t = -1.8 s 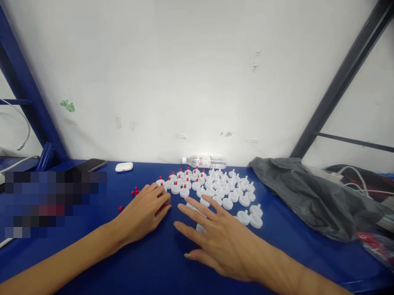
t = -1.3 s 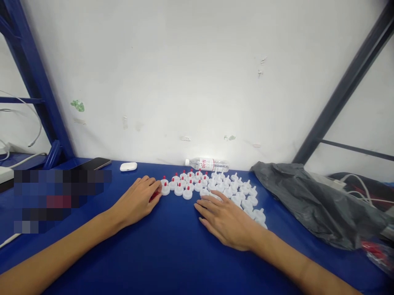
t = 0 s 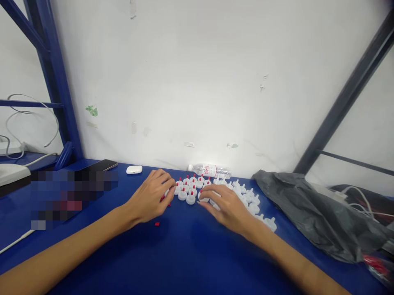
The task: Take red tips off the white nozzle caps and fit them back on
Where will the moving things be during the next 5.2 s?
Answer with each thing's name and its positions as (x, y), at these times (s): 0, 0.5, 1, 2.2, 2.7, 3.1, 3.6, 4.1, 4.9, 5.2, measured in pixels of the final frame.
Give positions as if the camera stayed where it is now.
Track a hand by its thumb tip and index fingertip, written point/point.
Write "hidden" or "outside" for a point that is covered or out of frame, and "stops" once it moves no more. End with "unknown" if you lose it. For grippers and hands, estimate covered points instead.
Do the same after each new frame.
white nozzle cap: (191, 199) (191, 199) (191, 199) (194, 203) (188, 218) (187, 213) (195, 209) stops
white nozzle cap: (204, 199) (193, 218) (207, 202) hidden hidden hidden hidden hidden (209, 209) (209, 209)
white nozzle cap: (170, 194) (170, 194) (170, 194) hidden hidden hidden hidden (170, 193) (189, 203) (197, 212)
left hand: (174, 188)/(174, 192) (188, 214)/(181, 222) (172, 187)/(165, 197) (175, 201)/(178, 204) (184, 213)/(179, 221) (189, 198)/(171, 212) (178, 214)/(178, 221) (171, 188)/(175, 187) (185, 203)/(187, 204) (189, 213)/(192, 215)
right hand: (202, 204)/(199, 199) (193, 225)/(193, 226) (202, 208)/(199, 201) (191, 214)/(189, 205) (190, 225)/(192, 226) (194, 217)/(193, 221) (194, 216)/(193, 211) (196, 217)/(197, 211) (194, 216)/(195, 193) (192, 220)/(192, 207)

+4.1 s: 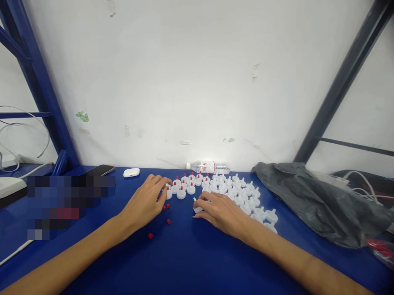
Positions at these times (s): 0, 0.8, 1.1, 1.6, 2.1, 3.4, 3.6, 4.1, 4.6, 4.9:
white nozzle cap: (168, 193) (187, 202) (194, 210) (193, 216) hidden (194, 220) stops
white nozzle cap: hidden hidden hidden hidden hidden (207, 182) (202, 193) (191, 216) (207, 187) hidden
left hand: (167, 188)/(173, 187) (182, 202)/(184, 203) (186, 212)/(190, 214) (180, 217)/(182, 226) (179, 206)/(175, 217) (175, 203)/(176, 206) (174, 198)/(178, 198) (183, 213)/(179, 223) (169, 191)/(163, 203) (176, 209)/(179, 213)
right hand: (195, 215)/(196, 210) (191, 215)/(191, 192) (190, 219)/(189, 206) (187, 225)/(188, 211) (205, 198)/(203, 194) (206, 185)/(202, 177) (201, 197)/(196, 191) (188, 225)/(189, 225) (205, 191)/(200, 183) (201, 199)/(195, 197)

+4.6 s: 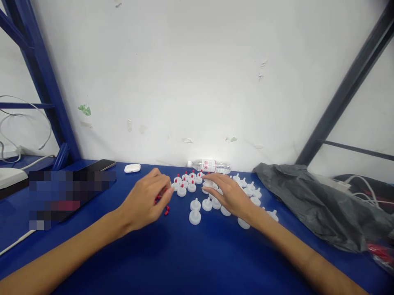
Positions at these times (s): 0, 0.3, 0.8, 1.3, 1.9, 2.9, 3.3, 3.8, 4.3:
left hand: (170, 188)/(164, 200) (177, 206)/(180, 210) (177, 192)/(184, 188) (187, 196)/(187, 198) (189, 193)/(183, 212) (171, 176)/(158, 194) (183, 208)/(186, 210) (176, 208)/(181, 212) (172, 186)/(178, 185)
right hand: (206, 190)/(202, 181) (202, 197)/(196, 195) (202, 198)/(197, 199) (192, 212)/(189, 184) (194, 205)/(192, 192) (217, 179)/(215, 171) (212, 184)/(211, 182) (209, 192)/(208, 190) (205, 196)/(206, 195)

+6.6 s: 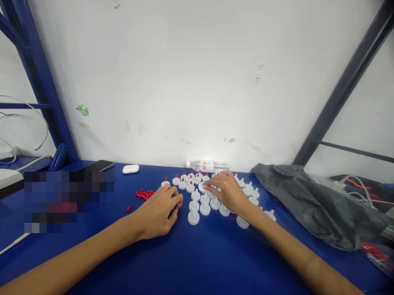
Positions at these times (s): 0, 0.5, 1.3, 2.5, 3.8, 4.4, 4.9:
white nozzle cap: (166, 184) (167, 185) (194, 200) (214, 195) hidden hidden hidden
white nozzle cap: hidden hidden hidden hidden (206, 173) (182, 187) (207, 172)
left hand: (176, 208)/(181, 211) (167, 182)/(174, 178) (187, 199)/(186, 201) (180, 207)/(181, 211) (173, 187)/(174, 196) (173, 184)/(171, 194) (173, 191)/(175, 196)
right hand: (205, 188)/(204, 187) (204, 193)/(202, 194) (191, 209)/(187, 193) (212, 195)/(211, 195) (204, 173)/(204, 178) (180, 190)/(181, 186) (206, 171)/(204, 173)

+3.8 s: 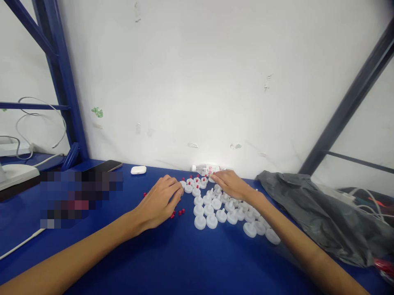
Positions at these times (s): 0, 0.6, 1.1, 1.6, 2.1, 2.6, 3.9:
white nozzle cap: (212, 178) (190, 190) (213, 176) (211, 181) (209, 172) (193, 188) (211, 185)
left hand: (181, 190)/(182, 198) (182, 187)/(178, 196) (180, 194)/(181, 198) (175, 195)/(180, 199) (178, 182)/(179, 180) (182, 186)/(175, 201) (174, 195)/(179, 198)
right hand: (211, 177)/(210, 182) (188, 193)/(190, 189) (212, 175)/(210, 177) (209, 174)/(207, 178) (201, 176)/(202, 170) (191, 193)/(192, 188) (205, 182)/(206, 184)

